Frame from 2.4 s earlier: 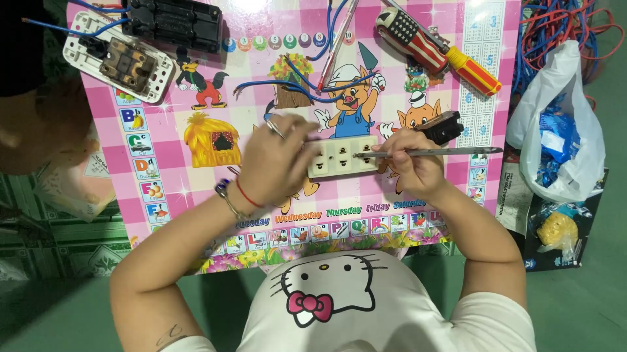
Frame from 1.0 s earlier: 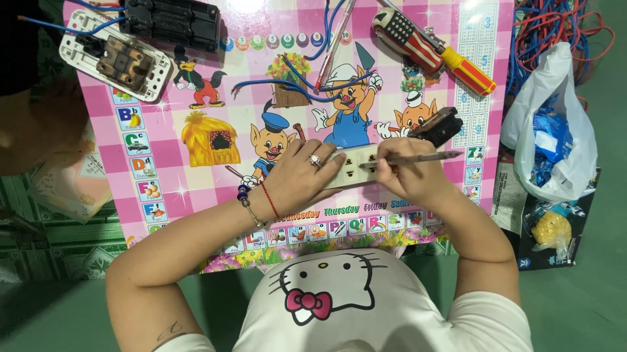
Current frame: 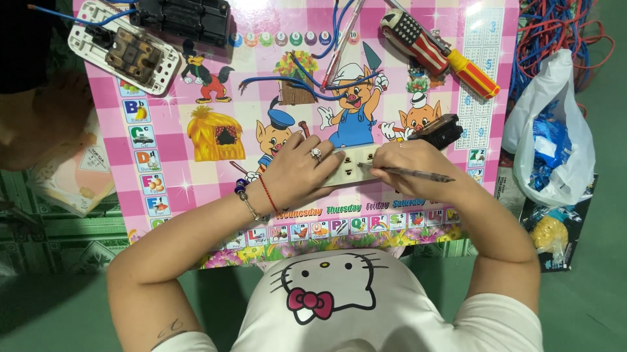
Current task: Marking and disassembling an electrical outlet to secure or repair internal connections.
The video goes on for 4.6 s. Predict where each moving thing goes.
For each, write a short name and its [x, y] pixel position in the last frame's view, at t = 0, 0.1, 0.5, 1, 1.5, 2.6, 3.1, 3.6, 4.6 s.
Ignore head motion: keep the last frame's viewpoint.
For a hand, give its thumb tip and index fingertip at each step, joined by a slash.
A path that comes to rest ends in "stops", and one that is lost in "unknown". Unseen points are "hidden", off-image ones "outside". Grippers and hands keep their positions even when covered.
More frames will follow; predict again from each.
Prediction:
slim silver tester screwdriver: [407, 172] [407, 171] [403, 172] [406, 179] [403, 179] [401, 177] [404, 181] [414, 187] [435, 117]
left hand: [343, 184]/[338, 155] [343, 183]/[337, 155] [340, 183]/[336, 155] [340, 184]/[336, 155] [342, 183]/[335, 155] [342, 184]/[335, 156] [341, 184]/[336, 155] [329, 184]/[337, 151] [347, 150]/[343, 153]
right hand: [371, 171]/[375, 165] [375, 171]/[375, 167] [391, 166]/[370, 166] [375, 166]/[363, 163] [375, 173]/[374, 179] [381, 178]/[389, 174] [385, 179]/[387, 174] [407, 196]/[402, 179] [448, 100]/[436, 113]

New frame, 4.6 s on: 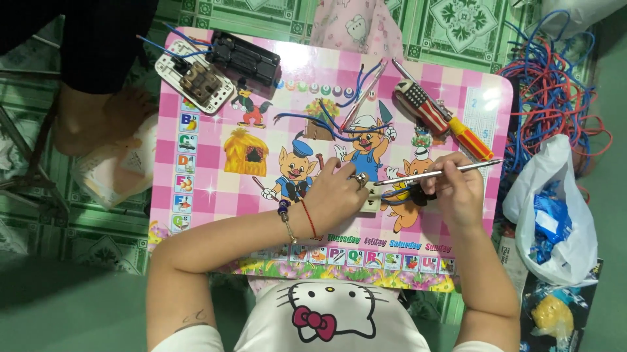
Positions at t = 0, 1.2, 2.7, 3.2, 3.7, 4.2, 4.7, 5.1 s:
cream three-socket outlet cover: [364, 199] [368, 197] [370, 195] [373, 197] [372, 194] [371, 193] [351, 191] [351, 191]
left hand: [364, 190]/[360, 193] [362, 186]/[366, 187] [367, 184]/[366, 182] [372, 192]/[371, 184] [374, 191]/[369, 176] [366, 185]/[368, 178] [317, 117]/[312, 117] [322, 124]/[322, 113]
right hand: [449, 160]/[439, 169] [456, 153]/[446, 161] [457, 151]/[447, 158] [457, 151]/[448, 158] [458, 149]/[447, 157] [457, 149]/[446, 157] [456, 151]/[446, 158] [460, 149]/[441, 154]

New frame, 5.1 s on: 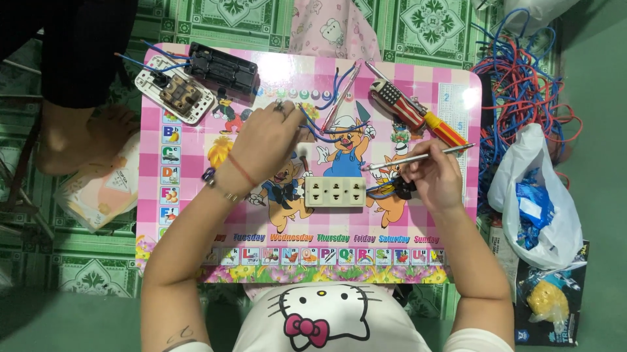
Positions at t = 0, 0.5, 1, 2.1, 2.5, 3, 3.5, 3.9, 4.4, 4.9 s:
cream three-socket outlet cover: [335, 192] [337, 194] [330, 193] [256, 158] [276, 162] [229, 152] stops
black outlet base with blue wires: hidden hidden hidden [323, 195] [323, 195] [307, 197] [289, 165] [286, 151] stops
small black electrical plug: [405, 187] [405, 187] [405, 187] [399, 183] [404, 187] [379, 197] [359, 194] [359, 194] [352, 191] [348, 191]
slim silver tester screwdriver: [417, 157] [370, 177] [359, 175] [423, 167] [441, 163] [404, 172] [430, 174] [398, 164] [373, 172] [358, 182]
left hand: [302, 128]/[301, 118] [332, 210]/[335, 165] [321, 208]/[333, 170] [244, 181]/[243, 142] [287, 178]/[279, 142] [314, 206]/[326, 178] [291, 178]/[300, 149] [323, 199]/[329, 172] [345, 193]/[345, 181] [338, 196]/[345, 175]
right hand: [438, 145]/[420, 151] [351, 215]/[367, 199] [340, 210]/[356, 195] [413, 165]/[406, 161] [428, 169]/[421, 157] [399, 184]/[387, 176] [450, 175]/[428, 171] [384, 165]/[392, 158] [357, 174]/[348, 172] [350, 179]/[340, 166]

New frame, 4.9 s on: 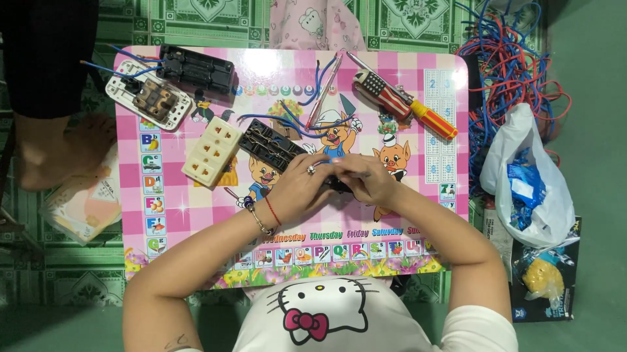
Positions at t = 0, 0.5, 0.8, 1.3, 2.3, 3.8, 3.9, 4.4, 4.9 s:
small black electrical plug: [341, 184] [344, 187] [343, 190] [344, 190] [348, 187] [349, 196] [349, 196] [350, 190] [349, 188]
slim silver tester screwdriver: [351, 174] [362, 181] [362, 181] [368, 182] [372, 179] [382, 172] [382, 169] [377, 184] [366, 188]
left hand: [331, 189]/[338, 168] [338, 195]/[339, 173] [339, 200]/[336, 178] [341, 199]/[337, 178] [343, 194]/[336, 175] [334, 183]/[327, 180] [335, 184]/[328, 181] [334, 181]/[331, 179] [333, 178]/[331, 176]
right hand: [342, 172]/[331, 159] [351, 177]/[345, 175] [347, 181]/[347, 175] [351, 180]/[350, 169] [351, 178]/[356, 172] [359, 166]/[360, 162] [358, 165]/[361, 160] [357, 180]/[354, 179] [350, 185]/[346, 183]

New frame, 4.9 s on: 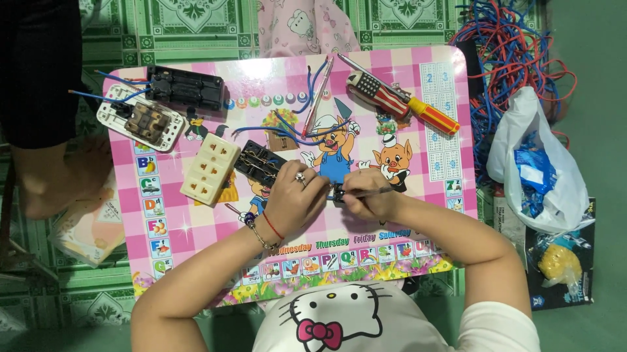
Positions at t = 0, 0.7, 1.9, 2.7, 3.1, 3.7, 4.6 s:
small black electrical plug: [347, 195] [344, 194] [344, 193] [366, 189] [359, 189] stops
slim silver tester screwdriver: [364, 193] [349, 194] [368, 197] [402, 177] [358, 189] [363, 186] [355, 183]
right hand: [347, 191]/[344, 189] [342, 195]/[332, 183] [348, 192]/[343, 187] [385, 167]/[371, 160] [338, 189]/[340, 179] [343, 182]/[346, 183] [349, 190]/[346, 175]

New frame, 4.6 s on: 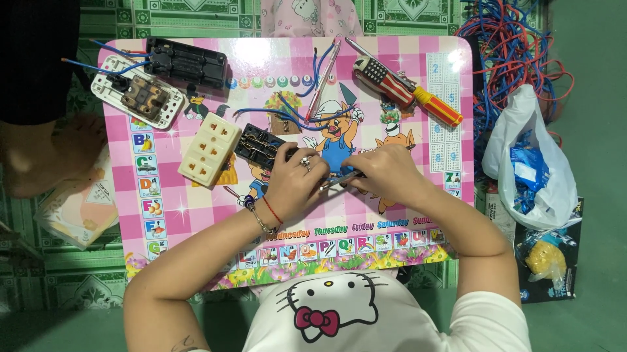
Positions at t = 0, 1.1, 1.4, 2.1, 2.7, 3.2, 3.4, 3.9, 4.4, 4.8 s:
black outlet base with blue wires: [264, 149] [265, 148] [264, 148] [264, 148] [260, 150] [263, 151] [263, 152] [259, 166] [259, 170] [256, 171]
small black electrical plug: [357, 178] [377, 177] [366, 176] [360, 177] [359, 177] [354, 176] [354, 174] stops
slim silver tester screwdriver: [358, 173] [370, 167] [367, 167] [365, 168] [361, 168] [358, 166] [357, 162] [355, 159] stops
left hand: [332, 176]/[322, 175] [335, 178]/[325, 177] [336, 180]/[326, 177] [336, 180]/[325, 179] [332, 176]/[323, 174] [335, 178]/[324, 175] [335, 181]/[330, 167] [333, 185]/[327, 154] [331, 189]/[330, 154] [330, 194]/[321, 163]
right hand: [350, 180]/[349, 164] [380, 200]/[380, 165] [371, 189]/[371, 165] [365, 189]/[364, 169] [361, 184]/[361, 166] [355, 180]/[354, 165] [356, 182]/[355, 164] [356, 184]/[355, 164] [356, 185]/[353, 164] [355, 185]/[351, 160]

